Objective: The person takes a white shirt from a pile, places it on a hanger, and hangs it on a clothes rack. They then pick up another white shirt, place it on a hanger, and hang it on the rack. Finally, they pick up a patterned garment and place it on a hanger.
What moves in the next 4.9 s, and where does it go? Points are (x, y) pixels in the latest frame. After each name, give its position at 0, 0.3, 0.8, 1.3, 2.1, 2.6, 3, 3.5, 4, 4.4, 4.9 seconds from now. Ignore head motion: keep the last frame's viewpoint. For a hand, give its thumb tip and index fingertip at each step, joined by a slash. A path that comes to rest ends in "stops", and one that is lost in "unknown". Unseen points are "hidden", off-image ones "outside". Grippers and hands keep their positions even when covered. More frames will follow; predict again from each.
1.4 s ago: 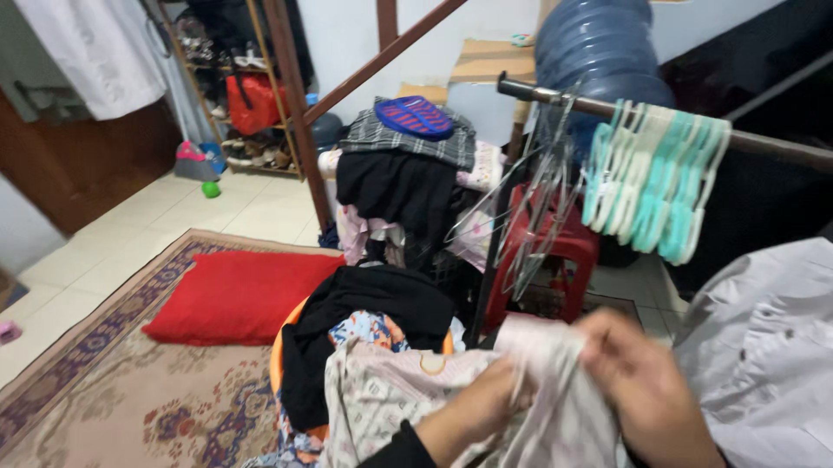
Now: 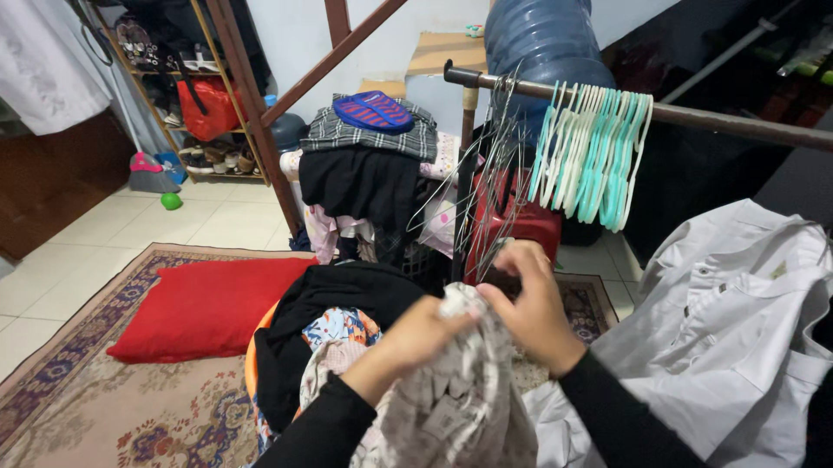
cream and pink patterned garment: (449, 390) (419, 372) (411, 379) (415, 371) (426, 385) (426, 375) (416, 414) (439, 401) (492, 388) (597, 343) (655, 395)
left hand: (475, 322)/(470, 333) (407, 272)/(428, 296) (441, 349)/(444, 328) (387, 307)/(428, 304) (434, 329)/(462, 335) (370, 320)/(378, 317) (517, 429)/(497, 413) (442, 394)/(428, 370) (514, 406)/(513, 391) (555, 345)/(552, 352) (533, 389)/(521, 381)
right hand: (484, 294)/(497, 282) (469, 391)/(461, 381) (446, 377)/(452, 298) (462, 353)/(456, 334) (457, 354)/(453, 332) (597, 290)/(587, 287) (457, 370)/(450, 364) (497, 334)/(492, 333) (562, 286)/(559, 287) (755, 229)/(755, 204) outside

